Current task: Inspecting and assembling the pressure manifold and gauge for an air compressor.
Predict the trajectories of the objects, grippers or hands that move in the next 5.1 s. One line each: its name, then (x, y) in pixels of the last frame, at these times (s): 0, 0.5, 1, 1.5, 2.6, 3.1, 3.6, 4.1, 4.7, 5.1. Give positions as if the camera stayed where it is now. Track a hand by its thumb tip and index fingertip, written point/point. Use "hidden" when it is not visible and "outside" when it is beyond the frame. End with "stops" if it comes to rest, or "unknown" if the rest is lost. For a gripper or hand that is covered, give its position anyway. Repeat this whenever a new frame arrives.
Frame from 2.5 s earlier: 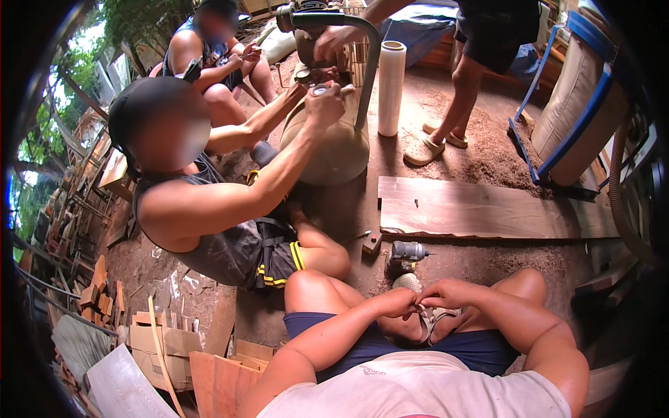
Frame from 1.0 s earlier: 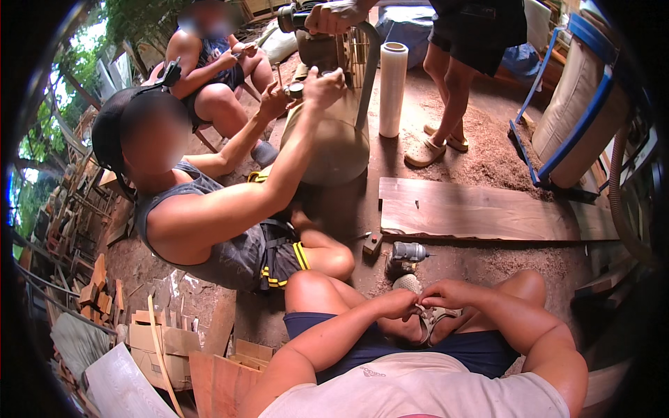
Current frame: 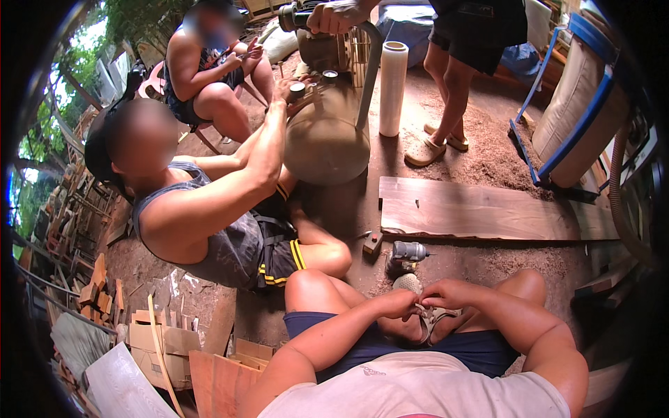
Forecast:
left hand: (420, 313)/(412, 315) (418, 313)/(422, 311) stops

